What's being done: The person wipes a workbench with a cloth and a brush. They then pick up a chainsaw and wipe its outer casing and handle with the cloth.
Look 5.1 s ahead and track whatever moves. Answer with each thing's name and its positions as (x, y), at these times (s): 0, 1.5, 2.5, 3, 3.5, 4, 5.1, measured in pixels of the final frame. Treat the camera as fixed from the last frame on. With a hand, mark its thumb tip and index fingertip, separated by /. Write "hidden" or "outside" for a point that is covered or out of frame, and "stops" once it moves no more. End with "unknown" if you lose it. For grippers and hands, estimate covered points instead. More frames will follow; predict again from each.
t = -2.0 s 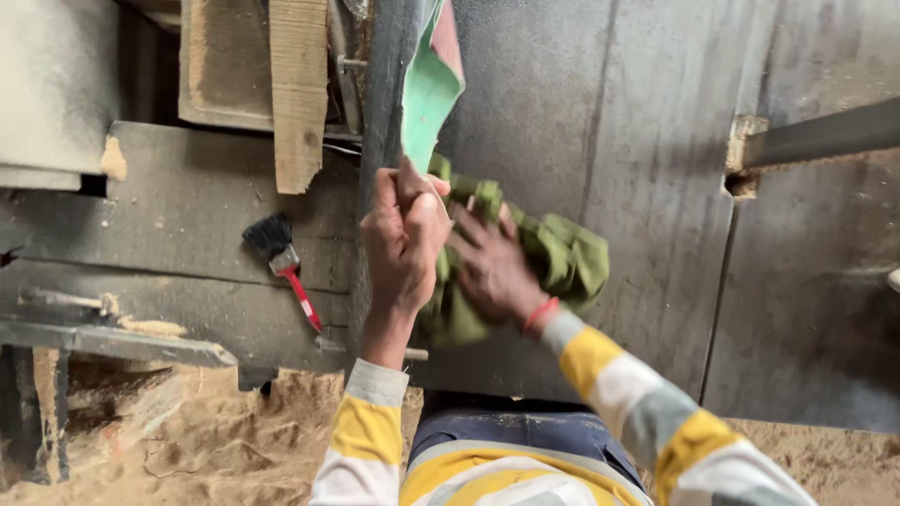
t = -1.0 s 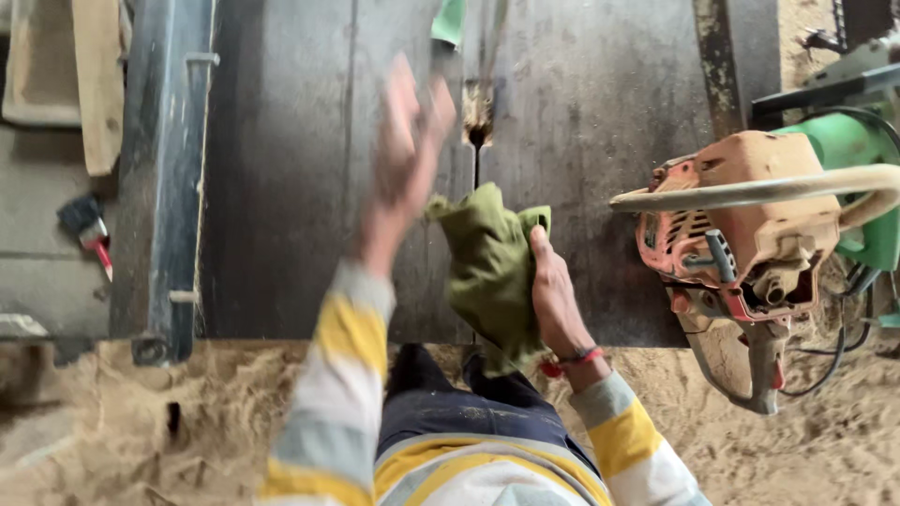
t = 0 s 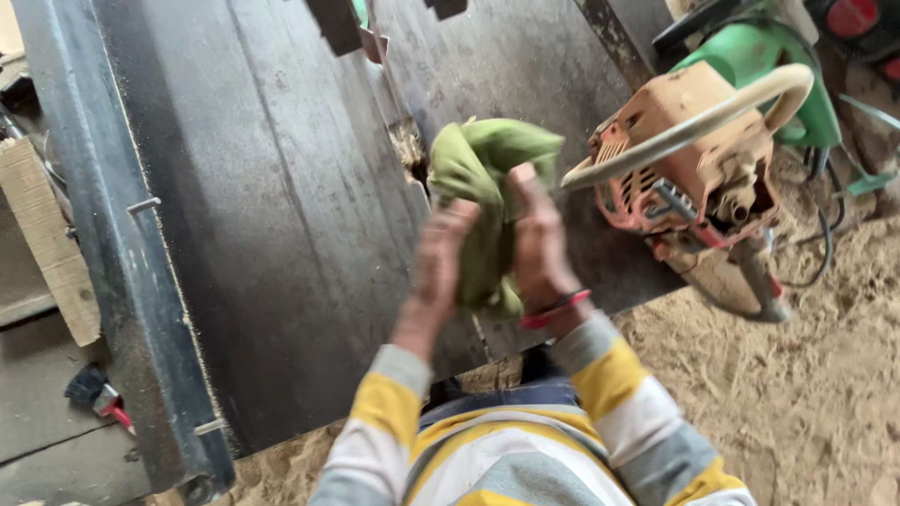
olive green cloth: (485, 190) (769, 149) (607, 158) (466, 238) (509, 231) (472, 200) (457, 172)
red-orange chainsaw: (689, 169) (703, 147) (573, 174) (460, 226) (412, 235) (403, 228) (416, 225)
left hand: (457, 203)/(469, 184) (720, 289)/(702, 296) (620, 301)/(610, 317) (426, 347)/(412, 340) (357, 330)/(310, 302) (419, 190)/(367, 171) (437, 164)/(377, 163)
right hand: (531, 175)/(510, 165) (811, 108)/(848, 59) (660, 108)/(673, 92) (518, 207)/(531, 193) (566, 158)/(555, 143) (417, 163)/(399, 140) (410, 181)/(391, 164)

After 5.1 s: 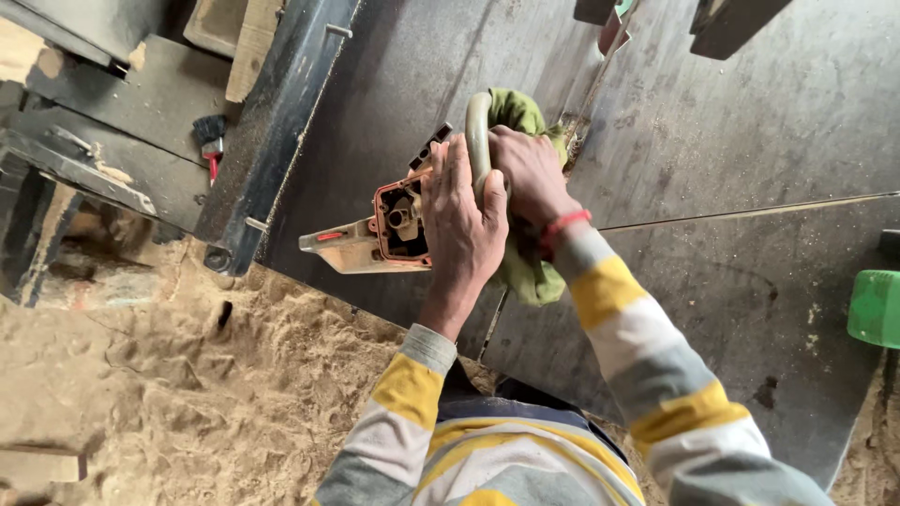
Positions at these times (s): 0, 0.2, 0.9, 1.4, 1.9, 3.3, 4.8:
olive green cloth: (527, 197) (528, 186) (521, 190) (530, 210) (519, 195) (421, 155) (422, 222)
red-orange chainsaw: (457, 208) (459, 206) (456, 203) (455, 202) (455, 201) (349, 169) (452, 195)
left hand: (498, 171)/(458, 134) (497, 170)/(457, 134) (497, 167)/(457, 130) (490, 163)/(455, 127) (501, 171)/(453, 128) (417, 174)/(441, 124) (448, 206)/(446, 188)
right hand: (483, 172)/(483, 149) (490, 189)/(487, 154) (477, 196)/(476, 174) (495, 264)/(475, 226) (469, 180)/(466, 149) (422, 92)/(450, 98) (480, 149)/(489, 140)

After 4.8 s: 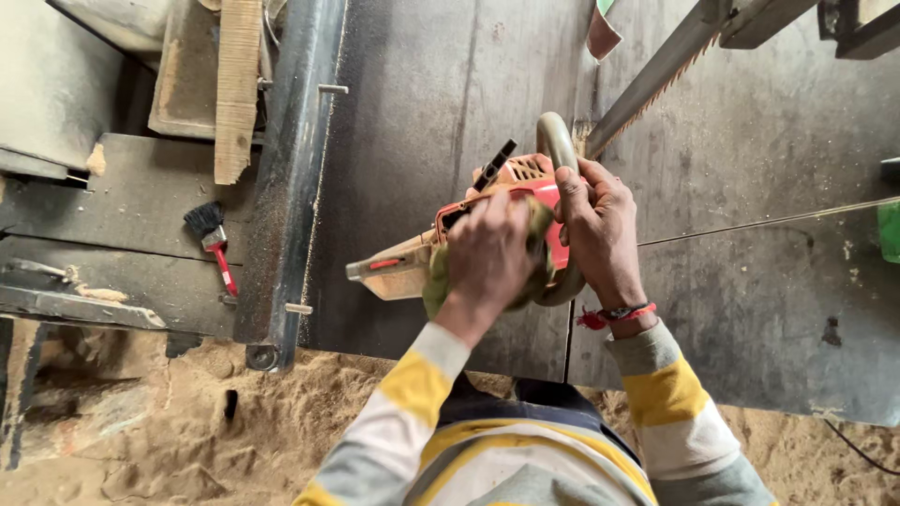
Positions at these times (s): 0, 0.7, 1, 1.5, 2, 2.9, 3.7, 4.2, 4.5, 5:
olive green cloth: (499, 253) (497, 237) (478, 279) (458, 233) (488, 232) (434, 257) (435, 263) (418, 243) (420, 238) (423, 237)
left hand: (523, 231)/(516, 213) (523, 225)/(526, 191) (501, 251)/(492, 228) (490, 183)/(480, 169) (495, 250)/(504, 220) (437, 251)/(438, 238) (451, 261)/(460, 249) (473, 245)/(479, 225) (457, 237)/(465, 219) (436, 219)/(443, 212)

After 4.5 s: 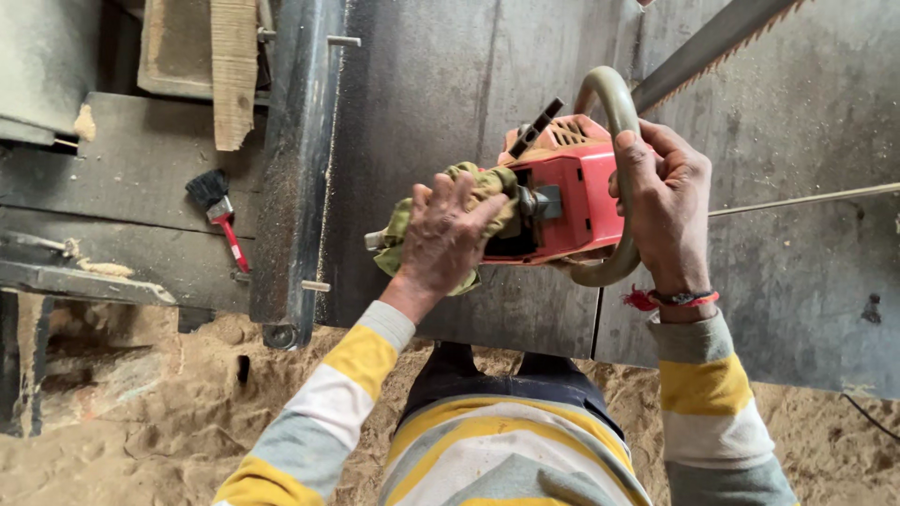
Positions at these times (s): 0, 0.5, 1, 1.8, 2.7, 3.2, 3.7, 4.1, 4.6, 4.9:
olive green cloth: (443, 218) (445, 216) (447, 221) (454, 236) (447, 233) (445, 228) (526, 250) (512, 250) (520, 243) (513, 238)
left hand: (485, 217)/(494, 196) (461, 196)/(469, 188) (490, 219)/(497, 213) (490, 259)/(503, 239) (489, 249)/(497, 247) (481, 240)/(484, 213) (587, 286)/(586, 246) (532, 276)/(530, 250) (536, 285)/(534, 267) (508, 213)/(518, 191)
right hand: (627, 135)/(614, 126) (625, 138)/(615, 130) (627, 135)/(616, 128) (629, 139)/(618, 131) (628, 137)/(620, 128) (632, 140)/(621, 132) (633, 134)/(623, 125) (628, 132)/(621, 124) (615, 132)/(608, 125) (620, 142)/(633, 116)

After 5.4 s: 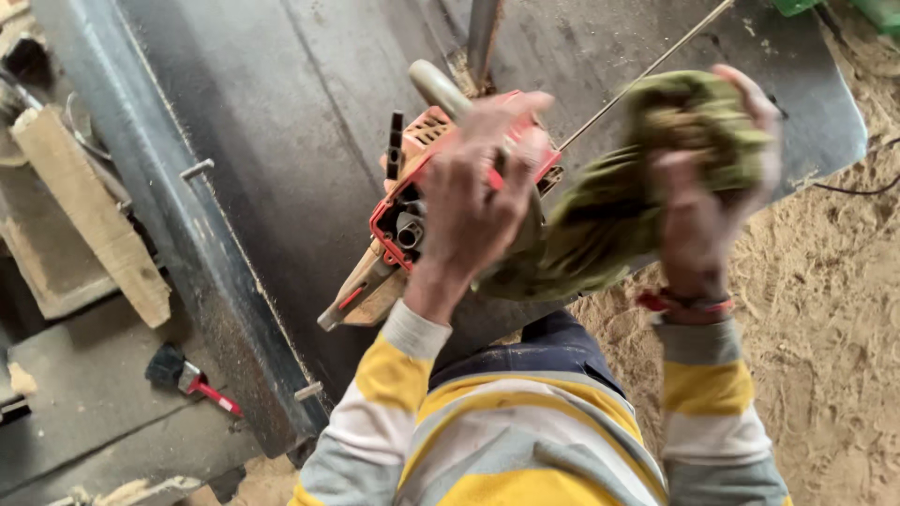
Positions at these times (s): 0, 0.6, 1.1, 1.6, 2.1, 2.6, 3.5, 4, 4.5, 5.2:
olive green cloth: (640, 176) (586, 247) (611, 219) (592, 239) (617, 233) (601, 233) (568, 267) (581, 255) (590, 282) (603, 302)
red-orange chainsaw: (450, 190) (501, 168) (524, 154) (518, 153) (540, 146) (510, 177) (502, 176) (513, 179) (522, 177) (528, 195)
left hand: (536, 139)/(548, 106) (537, 137)/(552, 94) (542, 113)/(551, 54) (537, 109)/(526, 41) (580, 163)/(530, 80) (548, 196)/(495, 115) (538, 198)/(496, 122) (543, 200)/(500, 124) (553, 202)/(510, 123) (559, 214)/(518, 132)
right hand: (665, 158)/(702, 98) (547, 259)/(542, 238) (577, 221)/(596, 170) (540, 250)/(550, 227) (565, 218)/(585, 184) (600, 234)/(605, 220) (561, 265)/(565, 251) (603, 256)/(602, 247) (511, 276)/(526, 245) (543, 279)/(571, 233)

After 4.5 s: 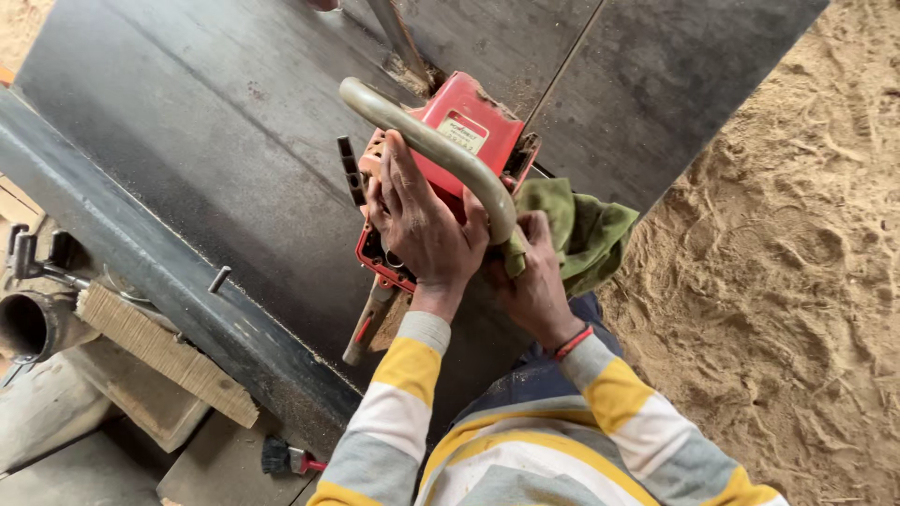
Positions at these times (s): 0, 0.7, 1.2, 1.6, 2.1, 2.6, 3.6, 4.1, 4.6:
olive green cloth: (574, 232) (596, 246) (584, 269) (574, 267) (595, 214) (534, 144) (463, 91) (423, 98) (414, 126)
red-orange chainsaw: (443, 176) (461, 188) (469, 192) (469, 184) (466, 172) (444, 174) (408, 194) (390, 201) (377, 202)
left hand: (475, 186)/(391, 143) (485, 194)/(401, 148) (488, 198)/(401, 155) (496, 194)/(405, 150) (494, 186)/(404, 143) (490, 183)/(402, 142) (458, 185)/(381, 141) (444, 186)/(374, 137) (436, 189)/(375, 135)
right hand: (495, 262)/(492, 228) (526, 250)/(524, 197) (527, 289)/(526, 263) (517, 272)/(517, 250) (560, 175)/(566, 148) (529, 143)/(512, 100) (422, 98)/(404, 76) (394, 125)/(390, 100) (406, 141)/(380, 118)

